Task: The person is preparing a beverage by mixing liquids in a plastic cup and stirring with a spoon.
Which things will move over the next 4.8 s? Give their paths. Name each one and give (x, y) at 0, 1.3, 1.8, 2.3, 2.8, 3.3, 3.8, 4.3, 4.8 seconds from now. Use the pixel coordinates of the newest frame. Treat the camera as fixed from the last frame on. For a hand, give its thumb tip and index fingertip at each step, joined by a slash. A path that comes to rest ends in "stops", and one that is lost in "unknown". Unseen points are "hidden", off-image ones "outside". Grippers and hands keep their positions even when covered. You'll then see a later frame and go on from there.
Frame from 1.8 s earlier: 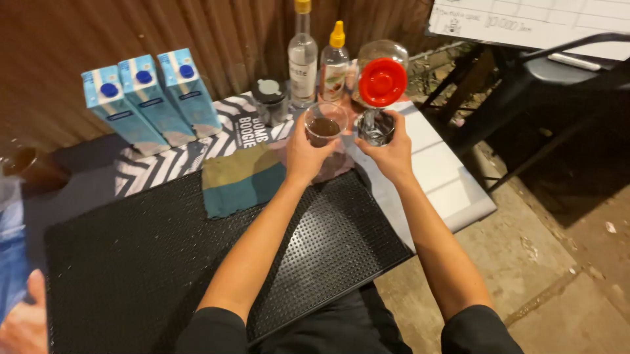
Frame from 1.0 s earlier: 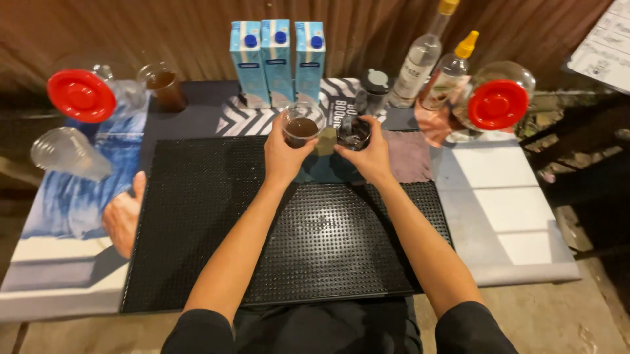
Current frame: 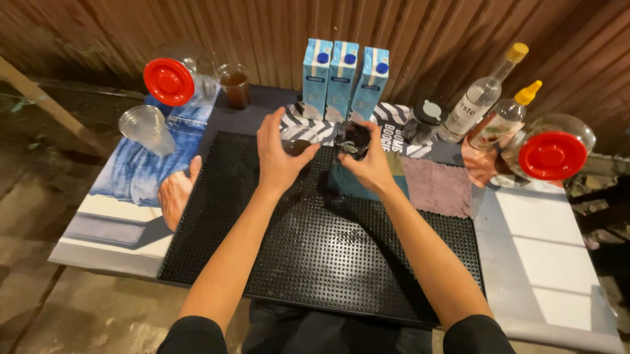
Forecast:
clear plastic cup of dark drink: (297, 142) (295, 146) (295, 146) (295, 146) (297, 150) (342, 151) (374, 165) (369, 165) (369, 165)
small dark glass jug: (353, 140) (268, 85) (269, 91) (274, 90) stops
left hand: (315, 147)/(281, 111) (265, 93)/(254, 73) (268, 96)/(255, 75) (271, 107)/(260, 85) (306, 160)/(283, 131) (354, 167)/(333, 133) (387, 182)/(369, 148) (346, 158)/(324, 128) (196, 150)/(175, 136)
right hand: (341, 156)/(357, 126) (273, 94)/(277, 67) (275, 101)/(278, 77) (280, 97)/(280, 86) (314, 135)/(310, 127) (364, 142)/(360, 131) (395, 159)/(395, 148) (372, 130)/(385, 111) (224, 138)/(227, 117)

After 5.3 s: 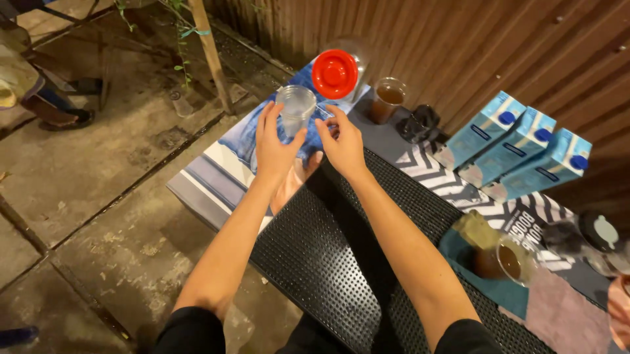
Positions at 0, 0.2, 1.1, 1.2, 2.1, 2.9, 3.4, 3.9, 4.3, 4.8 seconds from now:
clear plastic cup of dark drink: (501, 261) (501, 261) (501, 261) (501, 261) (510, 251) (508, 256) (517, 256) (509, 259) (509, 259) (491, 258)
small white spoon: (323, 111) (310, 104) (377, 114) (404, 128) (549, 273) (552, 270) (551, 268) (550, 265) (551, 288) (555, 283)
left hand: (303, 131)/(281, 105) (304, 123)/(285, 92) (359, 131)/(338, 92) (384, 143)/(366, 101) (524, 287)/(531, 225) (522, 287)/(527, 233) (518, 284)/(528, 235) (524, 293)/(528, 234) (522, 291)/(527, 235) (511, 288)/(517, 242)
right hand: (317, 123)/(326, 106) (307, 112)/(317, 97) (389, 121)/(389, 113) (417, 137)/(418, 129) (560, 273)/(564, 270) (561, 277)/(564, 272) (521, 267)/(526, 264) (566, 258)/(569, 254) (556, 295)/(562, 288) (518, 257)/(527, 255)

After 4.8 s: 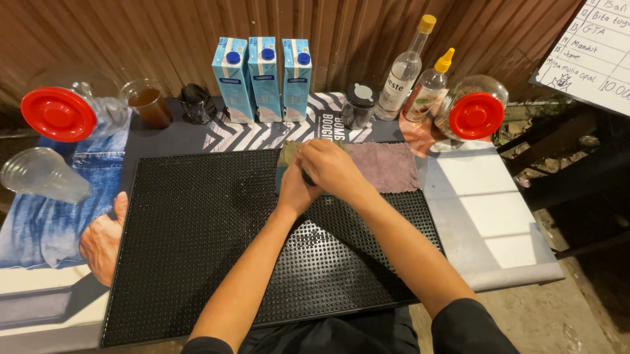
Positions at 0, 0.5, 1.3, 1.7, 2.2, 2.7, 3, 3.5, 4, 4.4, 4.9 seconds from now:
clear plastic cup of dark drink: (314, 171) (320, 165) (317, 170) (322, 167) (325, 162) (320, 166) (321, 166) (313, 174) (322, 166) (323, 163) (317, 170)
right hand: (301, 162)/(306, 156) (339, 151)/(340, 147) (306, 148)/(311, 146) (340, 154)/(341, 149) (307, 179)/(307, 172) (327, 147)/(330, 142) (334, 166)/(336, 159) (303, 161)/(307, 157) (338, 152)/(339, 145) (317, 185)/(315, 177) (316, 148)/(315, 141)

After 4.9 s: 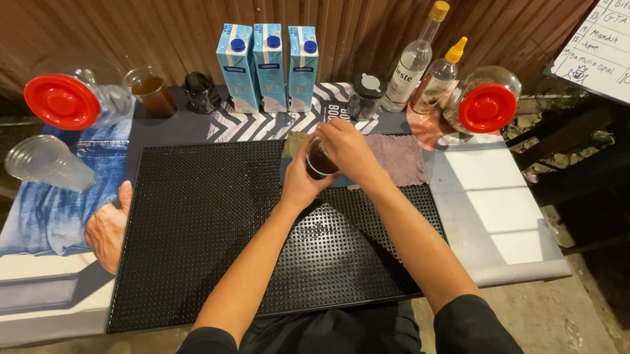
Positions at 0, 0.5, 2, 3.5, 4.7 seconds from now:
clear plastic cup of dark drink: (321, 160) (325, 158) (328, 154) (318, 162) (415, 141)
small white spoon: (337, 156) (338, 161) hidden hidden (428, 152)
left hand: (339, 175)/(313, 133) (338, 175)/(313, 133) (327, 169)/(312, 135) (337, 176)/(313, 134) (422, 166)/(408, 110)
right hand: (320, 138)/(319, 130) (342, 162)/(341, 154) (311, 171)/(309, 164) (314, 139)/(314, 129) (391, 154)/(424, 123)

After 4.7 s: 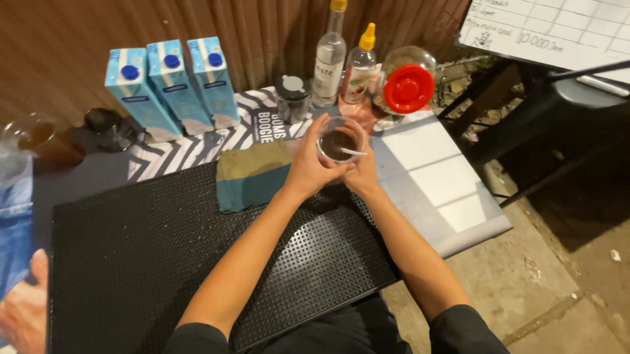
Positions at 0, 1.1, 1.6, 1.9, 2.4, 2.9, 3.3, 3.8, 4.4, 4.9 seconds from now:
clear plastic cup of dark drink: (340, 143) (354, 129) (357, 125) (353, 131) (349, 126) (352, 135) (347, 127) stops
small white spoon: (353, 152) (352, 119) (369, 135) (363, 111) (345, 128) (341, 122) (338, 118) (365, 138) (339, 117) (359, 143)
left hand: (351, 167)/(323, 114) (353, 118)/(349, 115) (373, 136)/(371, 131) (368, 112)/(364, 111) (341, 137)/(339, 131) (368, 117)/(366, 113) (339, 116)/(333, 114) (366, 139)/(365, 133) (340, 114)/(333, 113) (361, 143)/(362, 138)
right hand: (321, 160)/(346, 122) (336, 138)/(358, 111) (340, 138)/(356, 109) (335, 140)/(356, 111) (337, 139)/(356, 109) (332, 142)/(352, 113) (335, 141)/(354, 110) (340, 139)/(351, 110) stops

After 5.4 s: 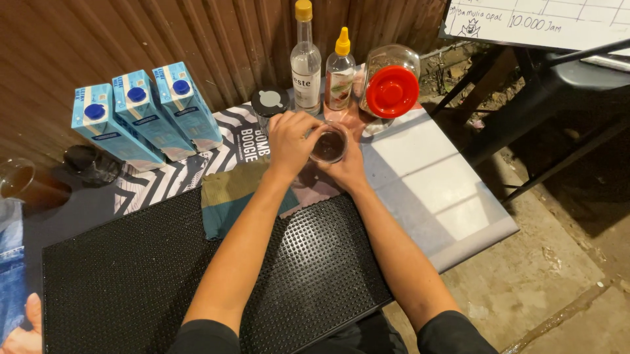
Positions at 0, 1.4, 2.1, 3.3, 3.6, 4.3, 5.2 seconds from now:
small white spoon: (322, 131) (319, 142) (337, 123) (324, 129) (318, 145) (339, 121) hidden
left hand: (325, 128)/(319, 128) (317, 141)/(315, 142) (339, 126)/(334, 126) (328, 127)/(323, 126) (320, 147)/(314, 145) (342, 128)/(339, 123) (344, 148)/(340, 145)

